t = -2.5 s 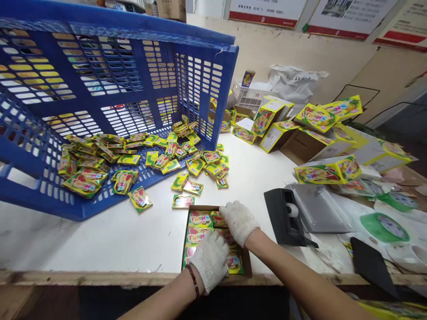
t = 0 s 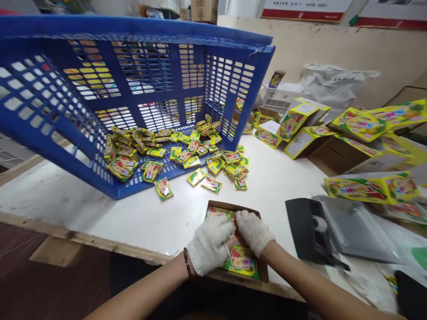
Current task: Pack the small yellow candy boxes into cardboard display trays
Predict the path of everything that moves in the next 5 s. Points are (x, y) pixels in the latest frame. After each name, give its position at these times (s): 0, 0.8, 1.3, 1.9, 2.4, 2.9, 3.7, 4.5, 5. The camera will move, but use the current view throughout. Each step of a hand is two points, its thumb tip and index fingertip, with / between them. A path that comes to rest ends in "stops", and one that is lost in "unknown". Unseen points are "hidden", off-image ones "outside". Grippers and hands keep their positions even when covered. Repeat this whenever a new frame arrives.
small yellow candy box: (163, 188) (170, 192) (213, 211) (221, 217) (210, 234) (210, 231) (210, 231) hidden hidden
small yellow candy box: (151, 172) (151, 172) (151, 172) (151, 172) (149, 171) (198, 193) (210, 214) hidden hidden
small yellow candy box: hidden hidden hidden hidden hidden (150, 167) (148, 167) (223, 205) (236, 251)
left hand: (234, 236)/(233, 235) (174, 197)/(164, 186) (214, 208)/(210, 202) (224, 220)/(219, 215) (155, 178)/(149, 171) (195, 206)/(187, 187) (158, 176)/(155, 164) (219, 203)/(218, 198) (224, 251)/(226, 247)
right hand: (242, 219)/(238, 218) (243, 228)/(236, 218) (244, 234)/(238, 221) (234, 218)/(228, 207) (214, 228)/(209, 230) (216, 235)/(212, 232) (222, 215)/(214, 212) (229, 214)/(222, 203) (242, 257)/(235, 249)

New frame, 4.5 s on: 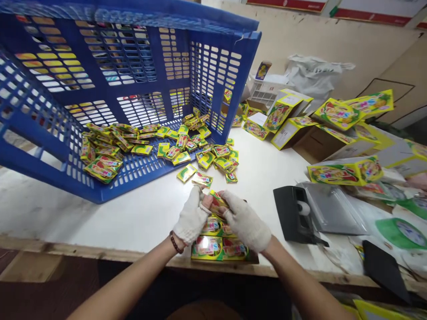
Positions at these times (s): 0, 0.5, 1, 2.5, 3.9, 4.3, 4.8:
small yellow candy box: (216, 202) (230, 244) hidden hidden hidden hidden hidden
small yellow candy box: (202, 180) (202, 180) (202, 180) (236, 201) (234, 211) stops
small yellow candy box: hidden hidden hidden hidden (213, 155) (208, 157) (200, 195)
left hand: (212, 199)/(210, 194) (219, 244)/(220, 240) (188, 179)/(187, 173) (227, 209)/(230, 196) (218, 173)/(218, 168) (209, 162)/(207, 159) (195, 196)/(196, 191)
right hand: (222, 209)/(215, 198) (236, 248)/(229, 241) (237, 252)/(228, 244) (241, 200)/(239, 193) (229, 171)/(228, 162) (239, 168)/(236, 167) (218, 246)/(214, 243)

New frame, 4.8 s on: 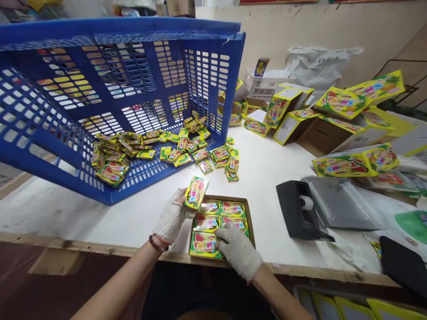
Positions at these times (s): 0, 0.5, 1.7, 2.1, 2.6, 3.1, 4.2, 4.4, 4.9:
small yellow candy box: (196, 193) (209, 208) hidden hidden hidden hidden hidden hidden hidden
small yellow candy box: hidden hidden (209, 195) (205, 199) (205, 206) stops
left hand: (190, 194)/(193, 190) (193, 218)/(192, 208) (191, 198)/(196, 199) (187, 196)/(188, 189) (199, 221)/(200, 221) (199, 230)/(199, 234) (173, 190)/(175, 189) (155, 195)/(159, 194) (206, 240)/(212, 228)
right hand: (217, 242)/(214, 240) (220, 214)/(213, 206) (215, 193)/(210, 189) (214, 200)/(207, 195) (218, 210)/(212, 210) (213, 209)/(206, 207) (223, 224)/(219, 212) (226, 243)/(223, 239) (221, 237)/(219, 232)

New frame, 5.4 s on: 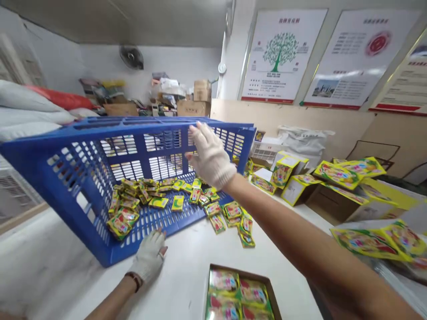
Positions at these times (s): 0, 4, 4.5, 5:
blue plastic crate: (140, 182) (73, 151) (68, 147) (134, 174)
right hand: (190, 152)/(191, 131) (186, 149)/(185, 147) (173, 140)/(174, 139) (217, 226)/(213, 220)

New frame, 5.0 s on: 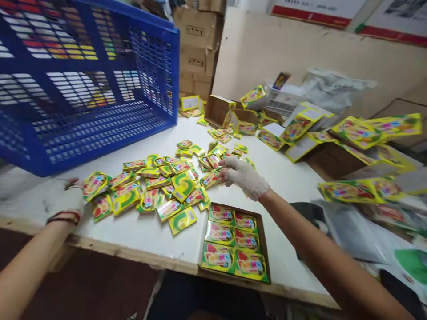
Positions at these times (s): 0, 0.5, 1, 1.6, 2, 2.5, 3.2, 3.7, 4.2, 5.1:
small yellow candy box: (182, 220) (182, 220) (187, 219) (246, 213) (245, 218) (246, 217) hidden hidden hidden hidden
small yellow candy box: hidden hidden (189, 197) (189, 197) (189, 193) (196, 196) (230, 223) (239, 230) (219, 238) hidden
right hand: (221, 171)/(216, 166) (253, 227)/(245, 223) (251, 235)/(247, 235) (252, 211)/(244, 208) (252, 216)/(249, 217) (256, 219)/(251, 218) (249, 221)/(240, 222) (239, 227)/(231, 217) (216, 249)/(213, 249) (221, 227)/(217, 227)

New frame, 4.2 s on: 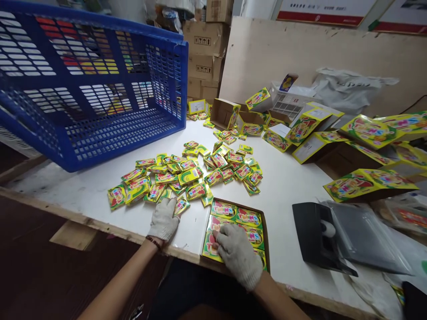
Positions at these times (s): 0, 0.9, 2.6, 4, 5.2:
small yellow candy box: (195, 191) (195, 191) (208, 188) hidden hidden
small yellow candy box: hidden (160, 197) (169, 204) (250, 225) hidden
small yellow candy box: (207, 196) (207, 196) (207, 196) (207, 196) (242, 205)
left hand: (178, 212)/(177, 201) (156, 200)/(153, 194) (216, 195)/(210, 187) (244, 225)/(246, 219) (235, 198)/(235, 191)
right hand: (215, 239)/(213, 240) (221, 219)/(217, 219) (220, 208)/(213, 200) (252, 228)/(244, 213) (243, 197)/(237, 190)

